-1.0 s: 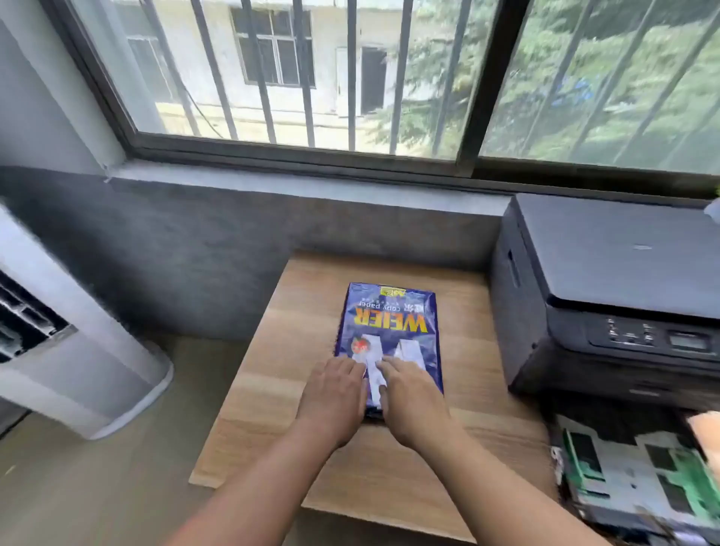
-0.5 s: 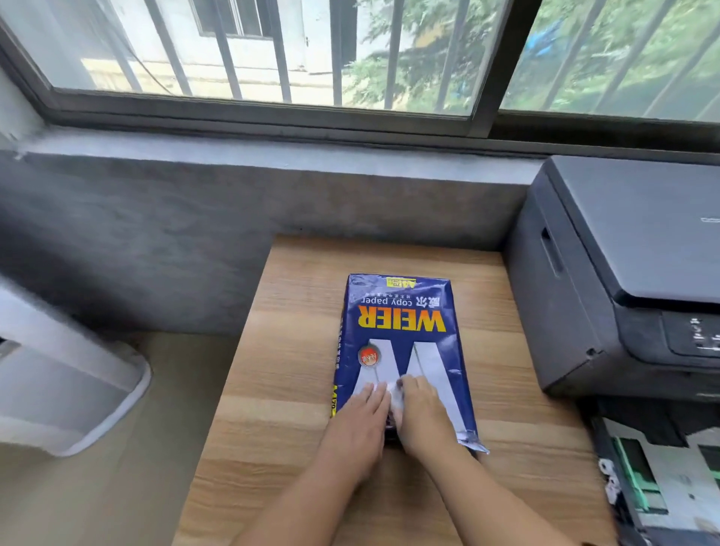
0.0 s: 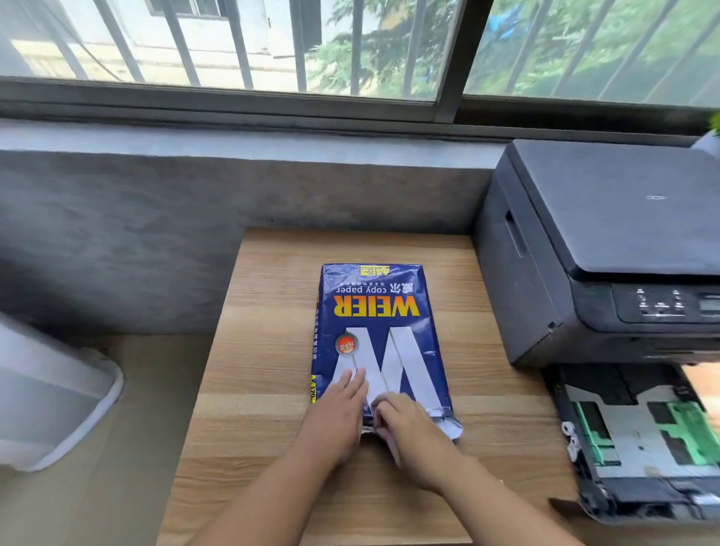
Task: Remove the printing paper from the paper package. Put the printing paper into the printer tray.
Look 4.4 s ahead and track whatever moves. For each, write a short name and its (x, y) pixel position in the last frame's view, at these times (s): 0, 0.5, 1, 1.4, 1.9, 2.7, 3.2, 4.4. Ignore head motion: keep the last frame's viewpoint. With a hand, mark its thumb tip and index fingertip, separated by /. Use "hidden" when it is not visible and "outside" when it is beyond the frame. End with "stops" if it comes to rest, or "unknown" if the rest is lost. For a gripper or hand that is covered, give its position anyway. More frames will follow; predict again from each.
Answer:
stack of white printing paper: hidden hidden hidden hidden hidden (388, 474) outside outside
left hand: (361, 402)/(368, 370) (385, 422)/(374, 406) (383, 398)/(371, 401) (381, 404)/(377, 407) (379, 404)/(374, 406) (326, 434)/(320, 420) outside (642, 477)/(653, 485)
right hand: (380, 427)/(378, 424) (389, 496)/(381, 446) (432, 422)/(442, 413) (437, 414)/(439, 413) (422, 420)/(434, 411) (437, 456)/(439, 419) outside/(501, 516) outside

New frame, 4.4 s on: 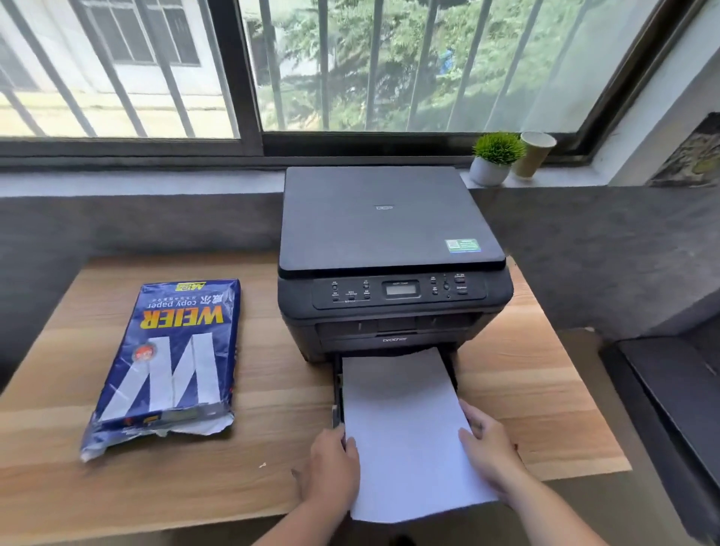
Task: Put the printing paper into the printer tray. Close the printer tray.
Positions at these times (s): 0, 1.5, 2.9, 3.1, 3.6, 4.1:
stack of white printing paper: (409, 431) (401, 392) (400, 390) (402, 389) (401, 378) hidden
black printer paper tray: (399, 417) (399, 417) (399, 417) (404, 412) (401, 394) (394, 359)
left hand: (348, 439)/(357, 445) (356, 416)/(348, 401) (366, 413)/(359, 405) (376, 441)/(363, 411) (388, 482)/(385, 456) (382, 419)/(367, 378)
right hand: (466, 438)/(450, 405) (453, 403)/(461, 396) (454, 402)/(457, 408) (445, 439)/(448, 413) (444, 487)/(429, 451) (405, 427)/(411, 366)

